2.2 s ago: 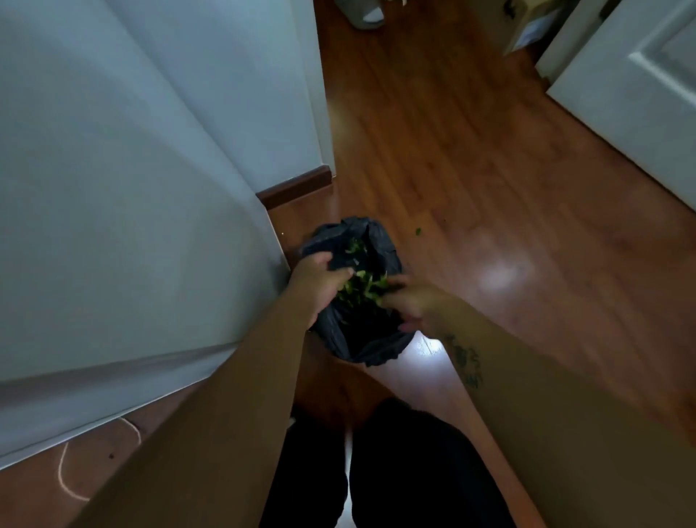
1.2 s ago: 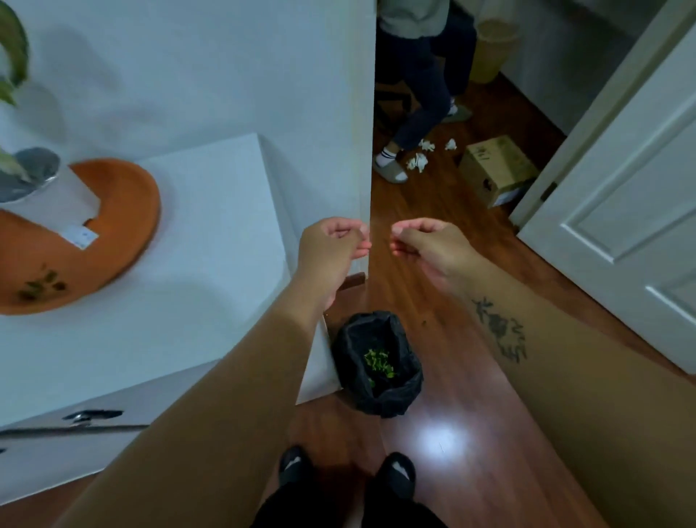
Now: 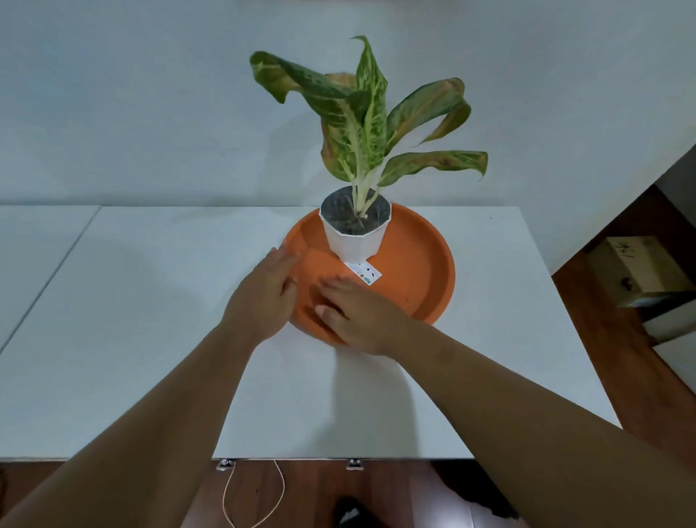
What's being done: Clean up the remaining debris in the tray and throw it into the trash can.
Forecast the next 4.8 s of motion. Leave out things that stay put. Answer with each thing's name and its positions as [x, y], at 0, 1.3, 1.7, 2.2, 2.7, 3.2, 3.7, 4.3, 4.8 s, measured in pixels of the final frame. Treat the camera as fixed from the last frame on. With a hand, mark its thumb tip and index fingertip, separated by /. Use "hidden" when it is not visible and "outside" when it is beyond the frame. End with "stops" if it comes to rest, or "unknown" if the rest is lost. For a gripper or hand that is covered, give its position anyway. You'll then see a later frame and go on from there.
dark withered leaf debris: hidden [374, 319] [384, 328] [377, 337] [381, 322] [391, 318] [390, 319] [403, 315] [397, 323]
left hand: [291, 279]/[299, 252] [336, 300]/[325, 280] [361, 339]/[351, 296] [361, 350]/[356, 341] [350, 357]/[354, 331] [361, 323]/[367, 315] [359, 334]/[360, 318] [356, 307]/[364, 315] [365, 318]/[371, 320]
right hand: [319, 308]/[316, 295] [378, 350]/[369, 335] [375, 345]/[380, 330] [378, 340]/[373, 346] [386, 316]/[377, 317] [399, 322]/[390, 315] [398, 323]/[387, 313] [404, 310]/[402, 312] [400, 321]/[397, 322]

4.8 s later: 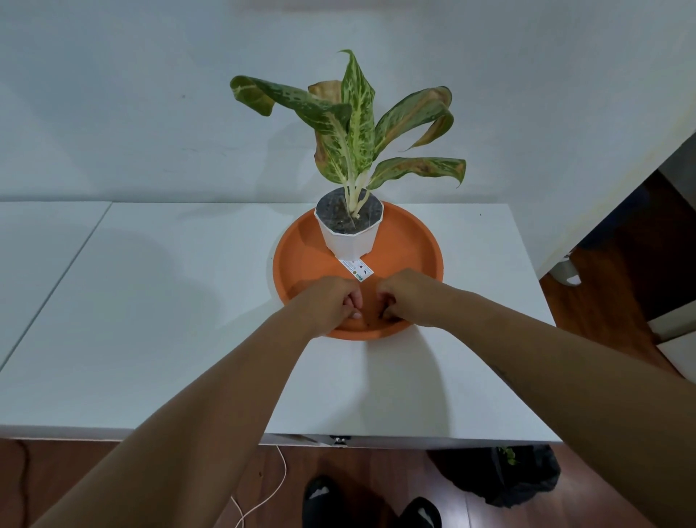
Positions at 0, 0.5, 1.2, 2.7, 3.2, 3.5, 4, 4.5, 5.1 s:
dark withered leaf debris: [385, 316] [386, 296] [375, 309] [371, 299] [434, 291] [530, 318] [687, 383] [615, 417] hidden
left hand: [354, 310]/[358, 312] [337, 289]/[348, 291] [352, 300]/[357, 301] [346, 288]/[345, 298] [382, 283]/[388, 294] [487, 303]/[486, 311] [650, 378]/[670, 389] [576, 410]/[586, 416] [519, 429]/[522, 432]
right hand: [386, 314]/[384, 314] [388, 293]/[384, 296] [380, 303]/[373, 304] [375, 290]/[373, 293] [433, 292]/[434, 295] [527, 312]/[531, 317] [675, 373]/[684, 375] [609, 408]/[614, 411] [552, 439]/[552, 439]

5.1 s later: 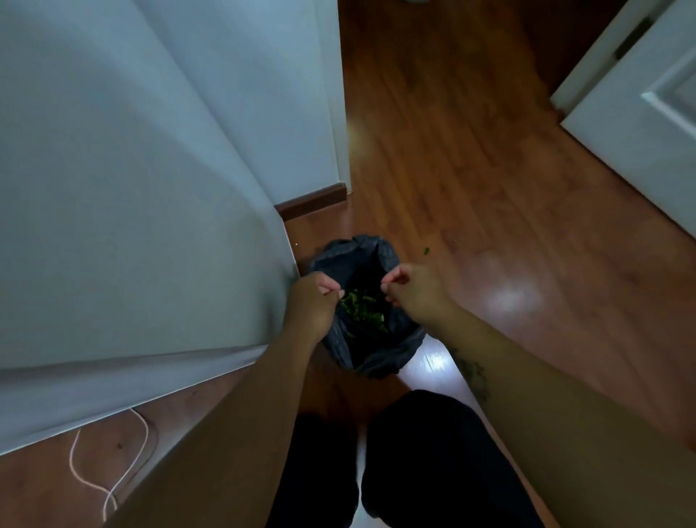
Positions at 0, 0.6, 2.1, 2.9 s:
left hand: [341, 291]/[342, 293] outside unknown
right hand: [389, 287]/[384, 288] outside unknown

